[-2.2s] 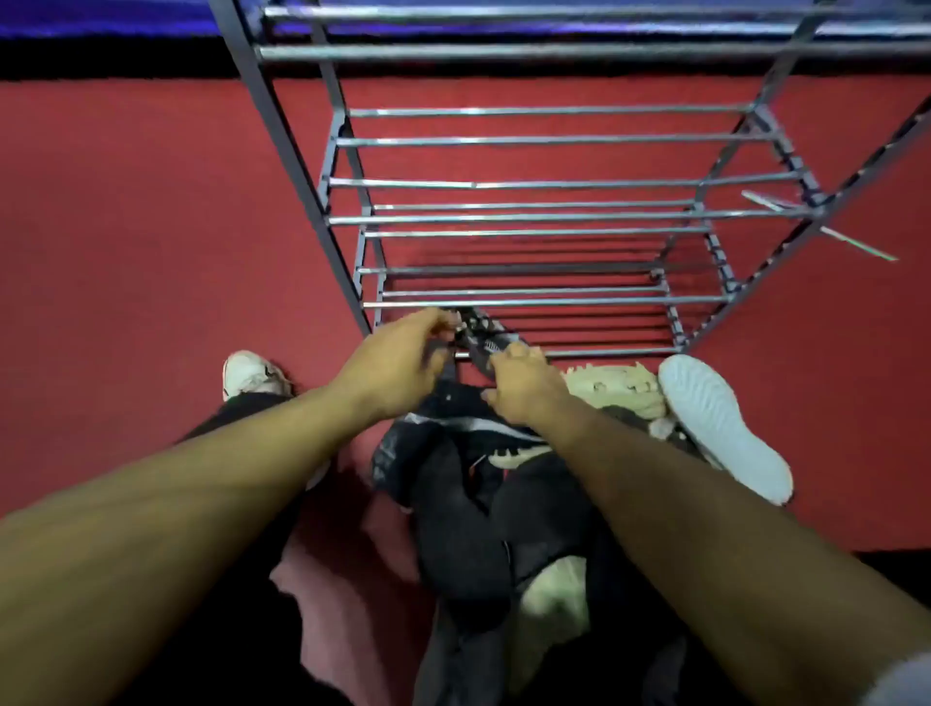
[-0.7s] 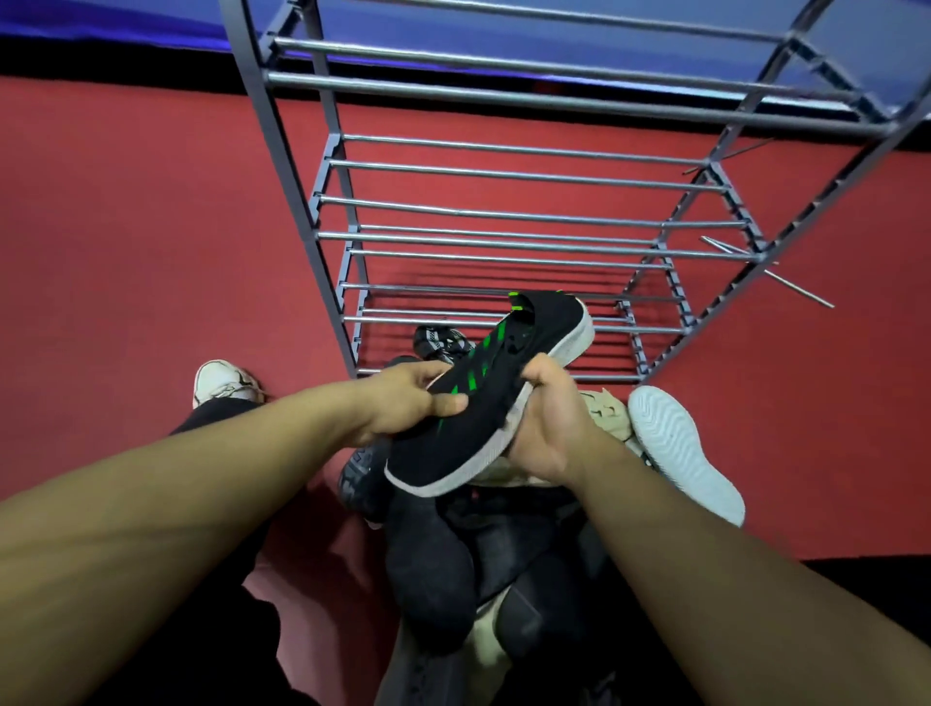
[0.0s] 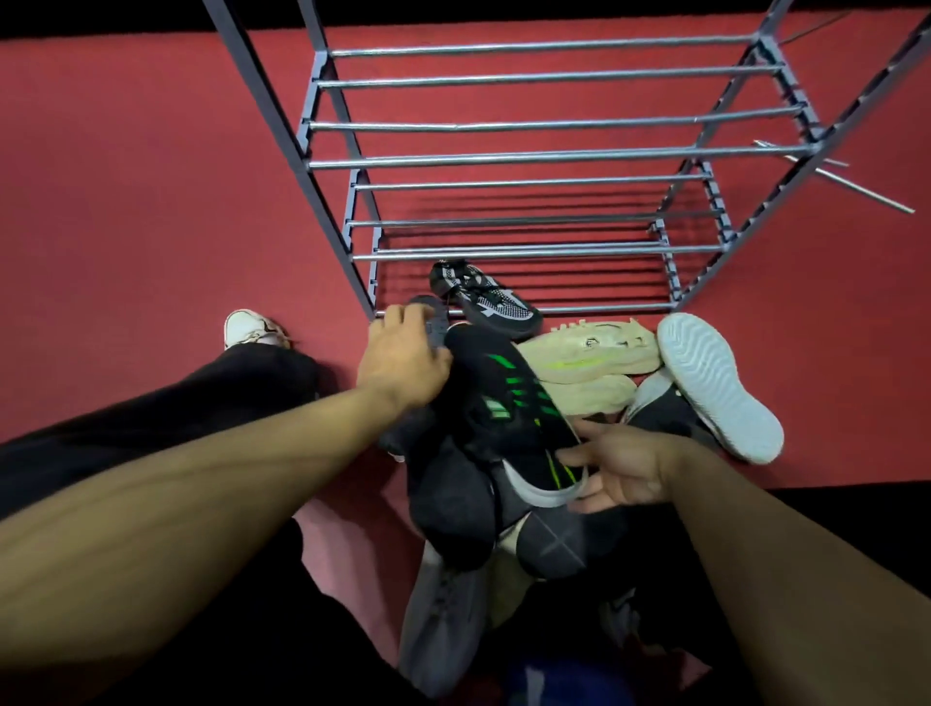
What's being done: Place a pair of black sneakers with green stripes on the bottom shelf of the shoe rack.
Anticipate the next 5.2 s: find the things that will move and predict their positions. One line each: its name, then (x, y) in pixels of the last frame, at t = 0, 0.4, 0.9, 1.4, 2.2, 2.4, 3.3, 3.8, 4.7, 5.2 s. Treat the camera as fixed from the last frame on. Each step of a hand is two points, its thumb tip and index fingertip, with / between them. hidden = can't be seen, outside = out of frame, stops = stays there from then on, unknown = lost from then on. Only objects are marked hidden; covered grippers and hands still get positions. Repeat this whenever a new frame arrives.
black sneaker with green stripes: (514, 412) (582, 393) (629, 382) (608, 402) (609, 394) stops
black and white patterned sneaker: (486, 298) (486, 298) (486, 298) (486, 298) (486, 298) (486, 298) (550, 292) (549, 408) (539, 377) (613, 279)
black and white patterned sneaker: (451, 495) (443, 480) (484, 454) (505, 450) (517, 354) (490, 360) (418, 357) (447, 402) (461, 374) (515, 304)
left hand: (442, 343)/(427, 310) (458, 482)/(427, 483) (502, 525)/(501, 497) (479, 467)/(459, 447) (492, 381)/(450, 378) (505, 404)/(491, 402) (410, 373)/(419, 368) (427, 412)/(433, 415) (444, 398)/(457, 399) (506, 311)/(509, 313)
right hand: (555, 462)/(536, 438) (601, 451)/(597, 429) (636, 418)/(629, 411) (630, 448)/(627, 444) (545, 386)/(550, 398) (517, 384)/(511, 401) (584, 296)/(582, 303) (547, 373)/(571, 380) (553, 379)/(574, 385) (638, 298)/(626, 283)

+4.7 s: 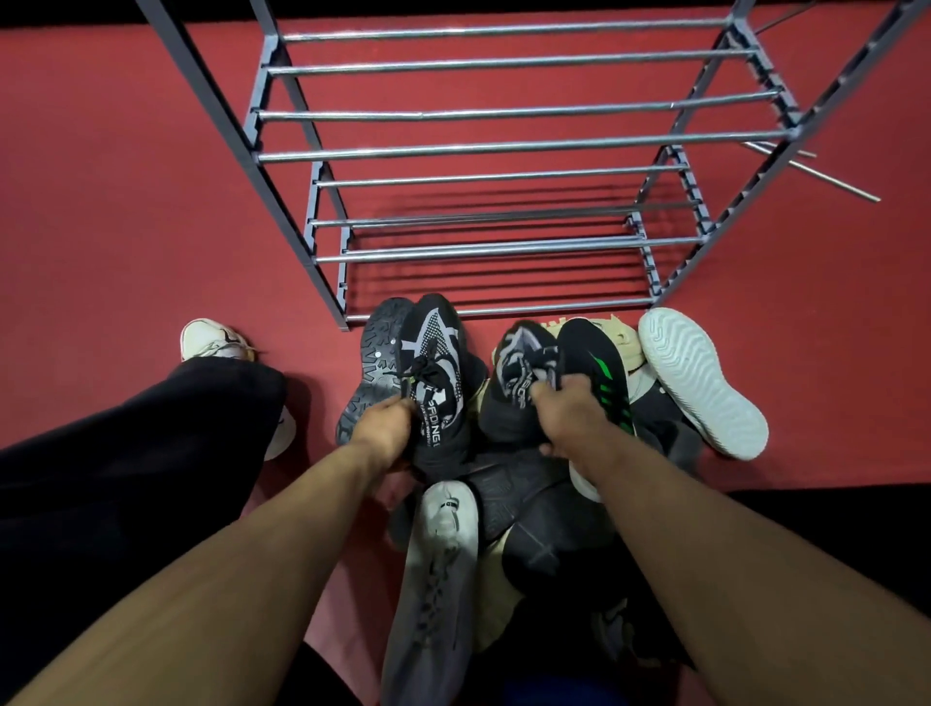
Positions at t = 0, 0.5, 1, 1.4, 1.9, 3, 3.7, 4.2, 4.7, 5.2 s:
black sneaker with green stripes: (598, 386) (598, 386) (598, 386) (598, 386) (598, 386) (598, 386) (593, 404) (548, 388) (497, 308) (472, 260)
black sneaker with green stripes: (468, 378) (468, 378) (468, 378) (468, 378) (468, 378) (485, 382) (482, 418) (461, 403) (425, 320) (418, 268)
black and white patterned sneaker: (519, 381) (592, 277) (603, 251) stops
black and white patterned sneaker: (436, 381) (490, 306) (549, 251) (554, 256) stops
left hand: (418, 408)/(432, 409) (483, 313)/(486, 314) (552, 277)/(560, 285) (533, 272)/(531, 281) (361, 353)/(352, 340) (477, 359)/(465, 368) (474, 447)/(469, 448) (446, 455)/(458, 436) (412, 364)/(415, 341) (403, 304)/(406, 298)
right hand: (534, 383)/(556, 388) (618, 294)/(605, 279) (627, 289)/(620, 291) (622, 272)/(624, 283) (496, 324)/(483, 327) (469, 433)/(473, 408) (616, 447)/(641, 450) (562, 443)/(571, 441) (523, 341)/(526, 340) (487, 289)/(497, 299)

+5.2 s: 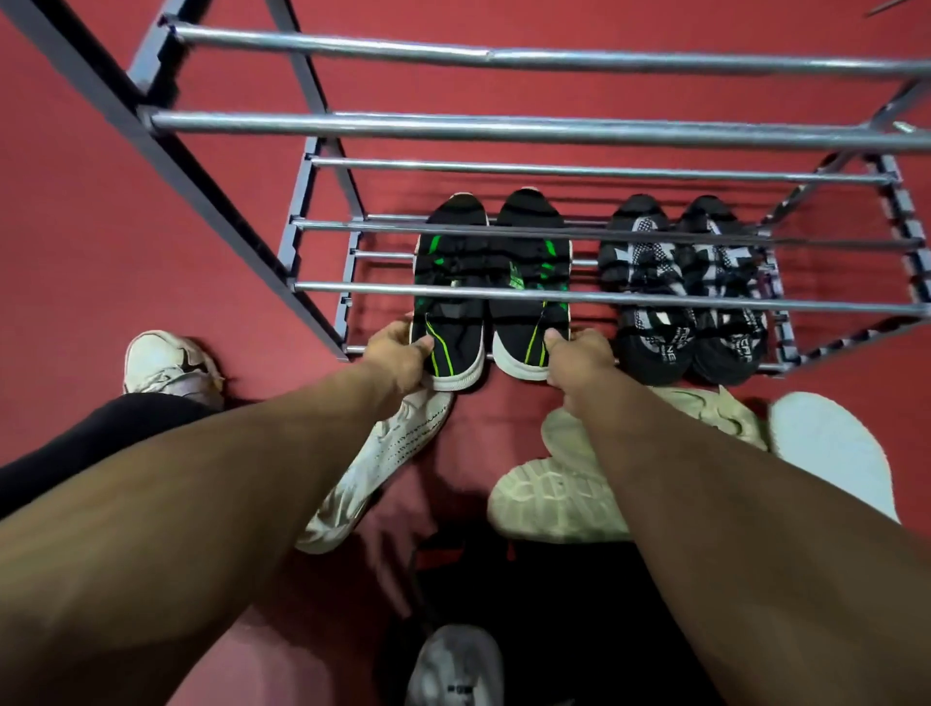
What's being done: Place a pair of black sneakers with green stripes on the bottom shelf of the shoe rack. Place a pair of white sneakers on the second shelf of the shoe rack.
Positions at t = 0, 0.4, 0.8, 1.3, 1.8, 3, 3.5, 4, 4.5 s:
black sneaker with green stripes: (529, 284) (533, 306) stops
black sneaker with green stripes: (452, 291) (448, 317) stops
white sneaker with green heel mark: (378, 466) (378, 466) (382, 488) (380, 506) (586, 518) (592, 465) (521, 504) stops
white sneaker with black lettering: (455, 673) (455, 673) (455, 673) (455, 673) (455, 673) (475, 513) (561, 487) (598, 519) (533, 461)
left hand: (426, 341)/(431, 331) (381, 375)/(383, 371) (347, 506)/(336, 509) (331, 530)/(300, 538) (444, 631)/(441, 631) (337, 525)/(370, 478) (529, 659)/(495, 611) (599, 602)/(559, 629) (533, 530)/(511, 540)
right hand: (546, 328)/(557, 340) (540, 351)/(549, 353) (504, 493)/(496, 500) (399, 599)/(425, 592) (590, 689)/(572, 652) (610, 667)/(608, 691) (654, 619)/(614, 634) (758, 527)/(747, 530) (797, 527)/(909, 490)

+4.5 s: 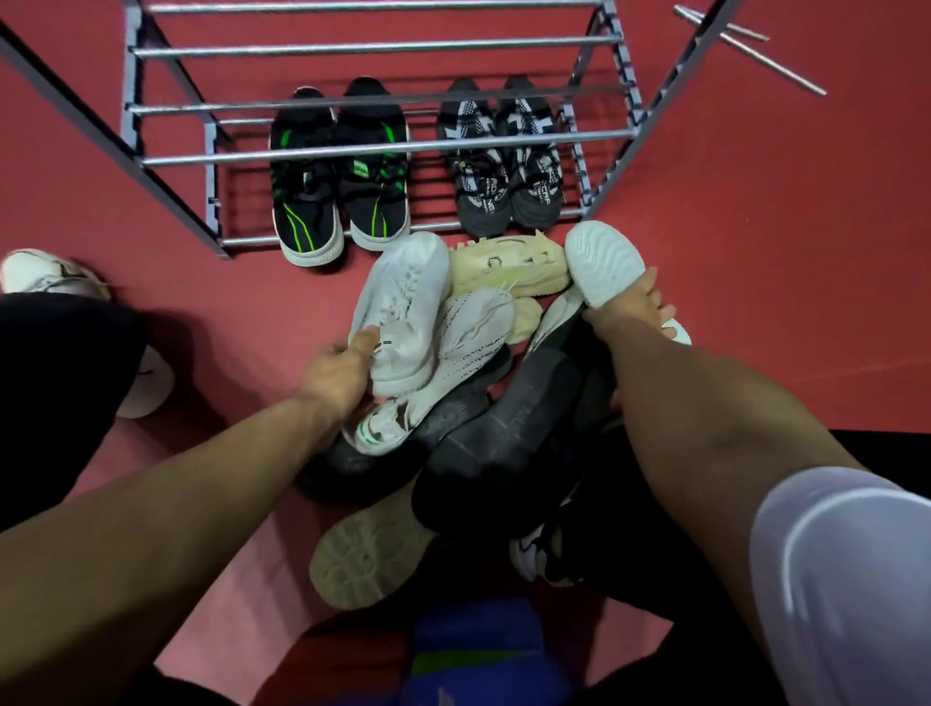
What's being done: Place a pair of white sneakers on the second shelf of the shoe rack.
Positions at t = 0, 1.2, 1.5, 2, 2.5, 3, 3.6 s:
white sneaker with green heel mark: (439, 367) (439, 367) (439, 367) (439, 367) (439, 367) (439, 367) (455, 352)
white sneaker with black lettering: (400, 310) (366, 343) (364, 309) (238, 153) (206, 75) (203, 67) (203, 67)
white sneaker with black lettering: (618, 281) (445, 363) (461, 322) (388, 122) (300, 66) stops
left hand: (371, 319)/(370, 346) (335, 378)/(332, 402) (321, 381)/(329, 383) (213, 191)/(230, 223) (182, 101)/(201, 142) (256, 193)/(232, 198) (393, 411)/(365, 394)
right hand: (585, 315)/(652, 275) (448, 408)/(448, 414) (455, 401)/(451, 378) (430, 129)/(418, 148) (337, 74)/(343, 95) (356, 154)/(382, 142) (440, 395)/(468, 389)

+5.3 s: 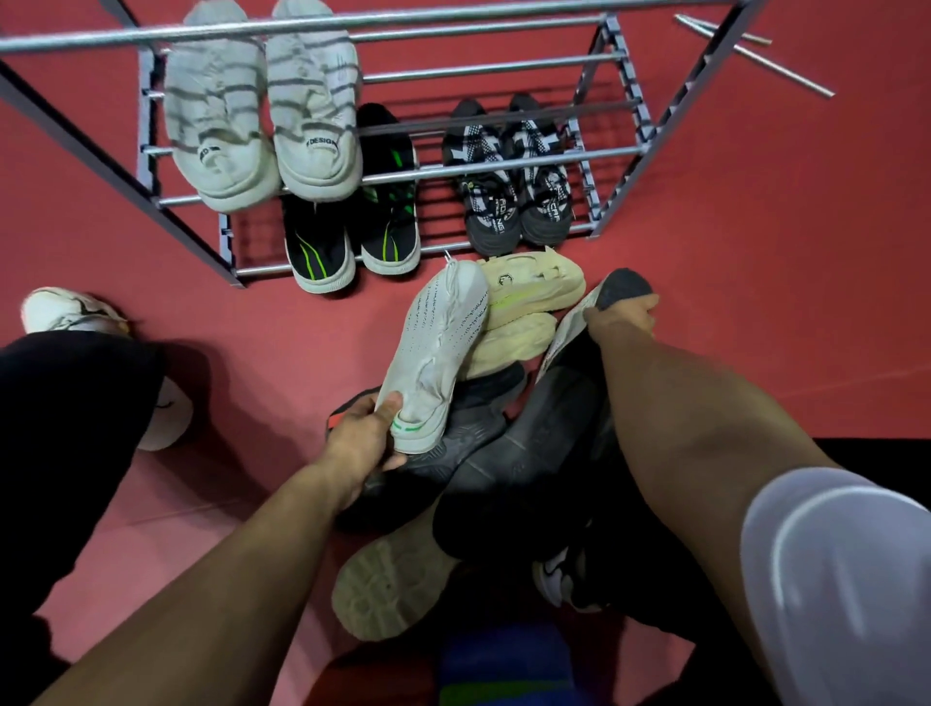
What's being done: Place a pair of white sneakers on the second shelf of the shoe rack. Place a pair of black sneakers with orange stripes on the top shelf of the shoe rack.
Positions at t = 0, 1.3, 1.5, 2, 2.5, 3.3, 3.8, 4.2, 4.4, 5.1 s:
white sneaker with green heel mark: (433, 354) (381, 392) (406, 378) (411, 224) (434, 112) (458, 85) stops
white sneaker with green heel mark: (594, 313) (485, 439) (490, 433) (574, 218) (548, 99) (534, 56) (532, 73) stops
black sneaker with orange marks: (516, 459) (516, 459) (516, 459) (516, 459) (516, 459) (516, 459) (516, 459) (506, 457) (503, 459) (485, 368)
left hand: (397, 392)/(406, 397) (355, 421)/(367, 441) (372, 430)/(376, 416) (386, 294)/(401, 297) (428, 149)/(426, 170) (439, 160)/(443, 157) (379, 349)/(386, 363) (370, 428)/(381, 425) (401, 416)/(408, 423) (358, 398)/(362, 349)
right hand: (587, 308)/(651, 297) (472, 453)/(488, 441) (488, 468)/(489, 449) (619, 250)/(616, 238) (598, 123)/(598, 126) (594, 83)/(600, 114) (470, 352)/(490, 368) (468, 452)/(534, 433) (452, 452)/(529, 441) (502, 369)/(480, 373)

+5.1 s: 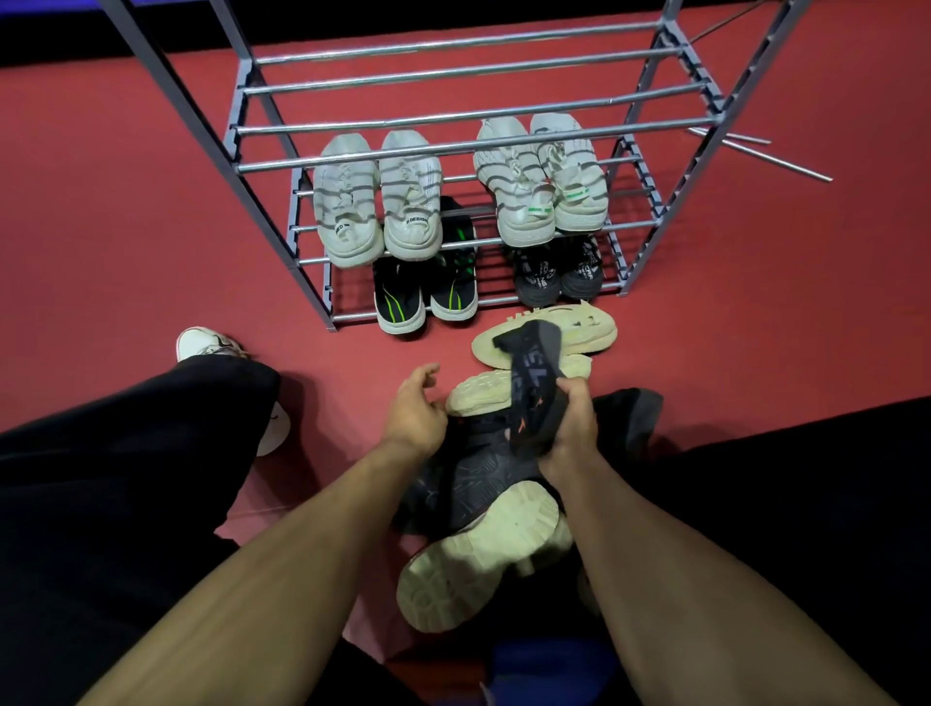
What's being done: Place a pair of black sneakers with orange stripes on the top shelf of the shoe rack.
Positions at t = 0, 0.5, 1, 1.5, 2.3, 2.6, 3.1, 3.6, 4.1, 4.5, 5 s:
black sneaker with orange marks: (534, 386) (482, 418) (421, 417) (435, 419) (429, 471) (429, 471) (429, 471) (432, 444) (434, 360) (456, 170) (376, 9)
black sneaker with orange marks: (628, 426) (628, 426) (622, 431) (601, 422) (468, 421) (463, 397) (447, 431) (406, 374) (407, 295) (382, 199) (335, 101)
left hand: (434, 404)/(437, 368) (458, 428)/(451, 427) (408, 424)/(393, 437) (423, 422)/(406, 431) (393, 327)/(408, 341) (391, 331)/(388, 332) (371, 463)/(384, 454) (373, 437)/(391, 420) (370, 374)/(398, 347) (347, 282)/(373, 263) (308, 112)/(323, 126)
right hand: (550, 378)/(531, 385) (535, 399)/(483, 433) (575, 459)/(607, 429) (632, 433)/(637, 430) (489, 393)/(491, 392) (472, 362)/(467, 367) (563, 337)/(555, 318) (460, 474)/(466, 477) (508, 385)/(500, 388) (567, 242)/(541, 252) (449, 92)/(442, 111)

